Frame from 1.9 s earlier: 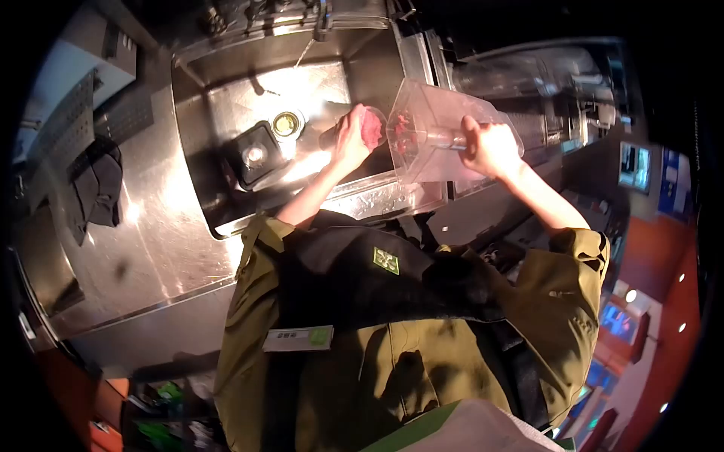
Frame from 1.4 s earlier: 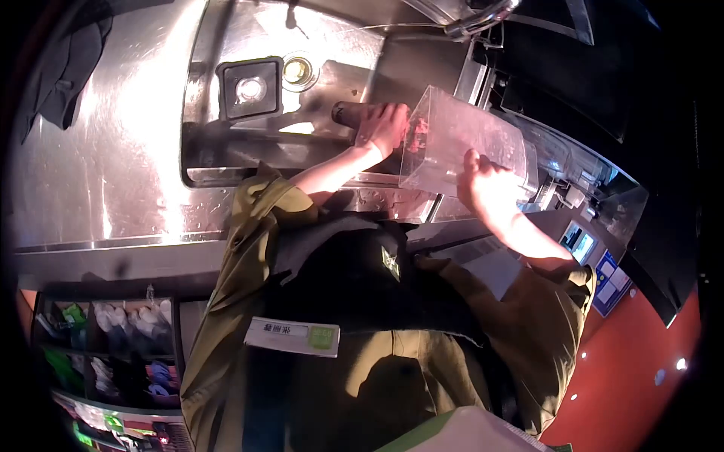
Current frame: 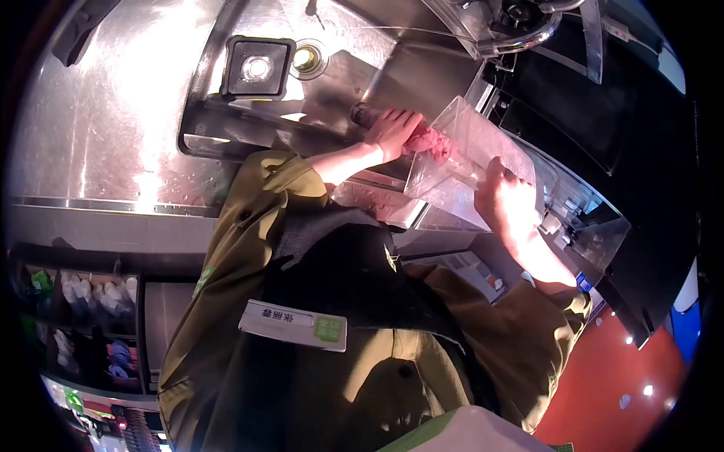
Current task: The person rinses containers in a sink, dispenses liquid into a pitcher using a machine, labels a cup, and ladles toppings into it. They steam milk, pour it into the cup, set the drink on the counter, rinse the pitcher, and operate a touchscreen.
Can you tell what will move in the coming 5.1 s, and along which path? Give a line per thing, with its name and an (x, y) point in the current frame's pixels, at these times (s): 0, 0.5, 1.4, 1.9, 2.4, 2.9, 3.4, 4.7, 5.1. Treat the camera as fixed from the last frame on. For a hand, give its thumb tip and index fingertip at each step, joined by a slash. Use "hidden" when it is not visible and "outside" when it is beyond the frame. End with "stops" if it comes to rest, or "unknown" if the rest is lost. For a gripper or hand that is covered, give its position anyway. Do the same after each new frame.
plastic cup of pink smoothie: (387, 122) (404, 123) (253, 294) (63, 265) (49, 255) (185, 385) (244, 414) (172, 448) (168, 447)
clear blender jar: (469, 162) (492, 178) (495, 184) (490, 165) (456, 143) (356, 33) (349, 43) stops
left hand: (407, 144)/(418, 117) (419, 138)/(426, 106) (301, 229)/(127, 200) unknown
right hand: (491, 181)/(496, 167) (523, 192)/(529, 189) (509, 219)/(507, 213) (502, 199)/(505, 205) (508, 175)/(488, 162) (381, 75)/(373, 70) (466, 8)/(484, 4) (167, 309)/(139, 293) (147, 363)/(124, 371)

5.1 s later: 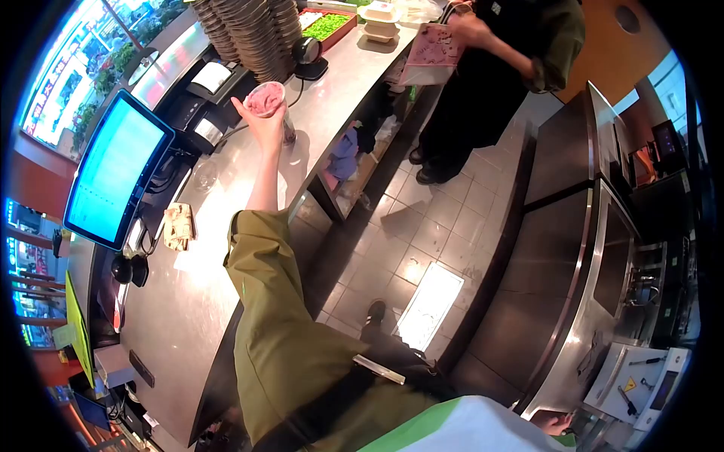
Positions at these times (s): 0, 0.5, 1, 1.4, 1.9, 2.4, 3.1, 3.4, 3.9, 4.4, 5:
plastic cup of pink smoothie: (269, 107) (294, 101) hidden hidden hidden hidden hidden hidden hidden hidden hidden
black square blender lid: (515, 416) (515, 416) (515, 416) (515, 416) (519, 416) (504, 398) (504, 400) (509, 401) (525, 407) (523, 410) (531, 407)
left hand: (286, 103)/(234, 99) (348, 134)/(283, 100) (540, 442)/(552, 448) outside (522, 431)/(523, 427) (499, 423)/(502, 418) (502, 417)/(502, 415) (510, 420)/(513, 416) (529, 420)/(535, 415) stops
right hand: (560, 417)/(571, 413) (549, 418)/(559, 416) outside outside (533, 451)/(535, 447) (504, 442)/(501, 444) outside outside outside outside (520, 445)/(522, 442)

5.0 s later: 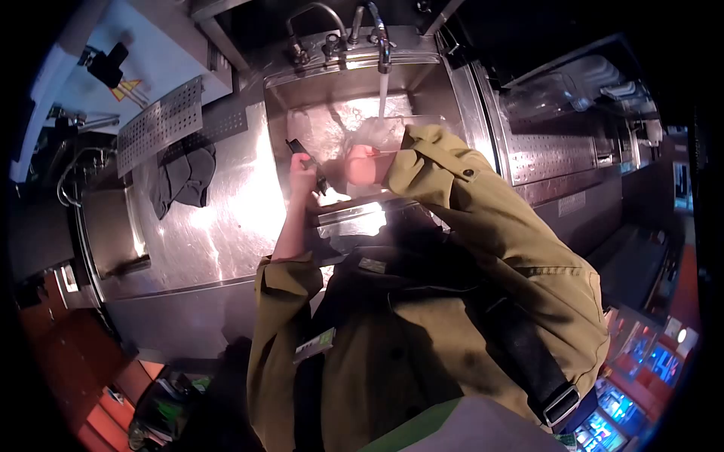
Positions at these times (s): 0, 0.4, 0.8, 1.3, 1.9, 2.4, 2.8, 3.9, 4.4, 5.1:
clear blender jar: (382, 145) (440, 143) (518, 166) (508, 149) (434, 133) (387, 125) (415, 151) outside outside hidden
black square blender lid: (307, 165) (349, 150) (395, 135) (358, 115) (319, 146) (314, 160) (312, 159) hidden hidden hidden
translucent white measuring pitcher: hidden hidden outside outside outside outside outside outside outside (378, 116)
left hand: (315, 165)/(307, 158) (344, 146)/(343, 142) (393, 123)/(392, 127) (360, 109)/(363, 109) (311, 139)/(312, 139) (310, 155)/(312, 153) (304, 155)/(305, 156) outside outside (385, 143)/(371, 131)
right hand: (365, 170)/(360, 161) (431, 138)/(425, 128) (533, 153)/(548, 134) (538, 165)/(549, 143) (466, 132)/(471, 107) (390, 102)/(410, 95) (387, 142)/(379, 124) unknown

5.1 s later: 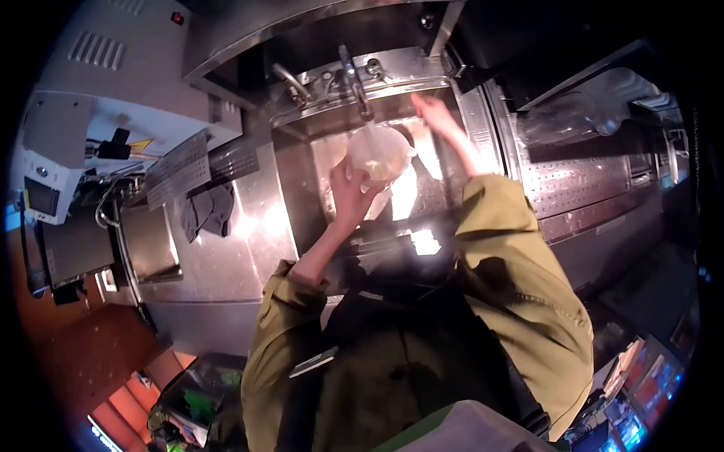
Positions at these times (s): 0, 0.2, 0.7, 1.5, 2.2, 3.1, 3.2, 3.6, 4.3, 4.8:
translucent white measuring pitcher: (378, 155) (393, 145) (380, 188) (528, 221) (629, 328) (689, 222) (689, 200) (689, 150) stops
left hand: (380, 187)/(365, 176) (393, 170)/(383, 158) (340, 193)/(354, 196) (505, 246)/(503, 240) (645, 318)/(639, 312) (696, 218)/(692, 216) (694, 198)/(692, 192) (693, 152)/(690, 143) stops
right hand: (410, 98)/(414, 107) (423, 117)/(434, 113) (367, 83)/(372, 101) (575, 286)/(594, 244) (625, 336)/(628, 341) (687, 280)/(687, 276) (694, 258)/(694, 254) unknown

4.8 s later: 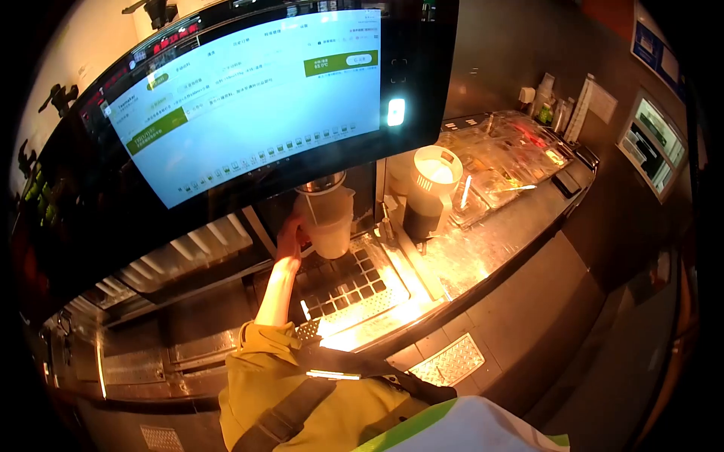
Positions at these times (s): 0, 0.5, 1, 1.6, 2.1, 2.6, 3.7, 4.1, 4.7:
translucent white measuring pitcher: (328, 220) (331, 225) (334, 244) (335, 246) (336, 247) (342, 250) hidden hidden hidden
left hand: (297, 217)/(303, 212) (303, 224)/(307, 219) (315, 249)/(311, 244) (318, 251)/(313, 248) (321, 252)/(313, 249) (341, 270)/(332, 265) (591, 275)/(592, 272) (607, 252)/(606, 251) (598, 161)/(596, 158)
right hand: (448, 397)/(447, 397) (471, 370)/(468, 371) (455, 402)/(453, 404) (464, 382)/(462, 383) (450, 384)/(448, 387) (484, 375)/(482, 376) (582, 337)/(581, 336) (578, 347)/(577, 350) (610, 192)/(610, 192)

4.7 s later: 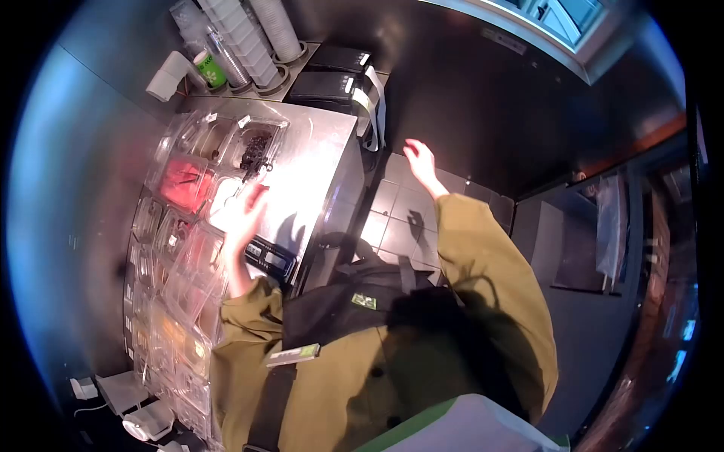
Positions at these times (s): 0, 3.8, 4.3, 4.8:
green paper cup: (209, 70) (236, 52) (237, 55) (204, 38)
left hand: (268, 197)/(266, 177) (236, 37)/(234, 30) (235, 46)/(235, 38) (184, 35)/(176, 38)

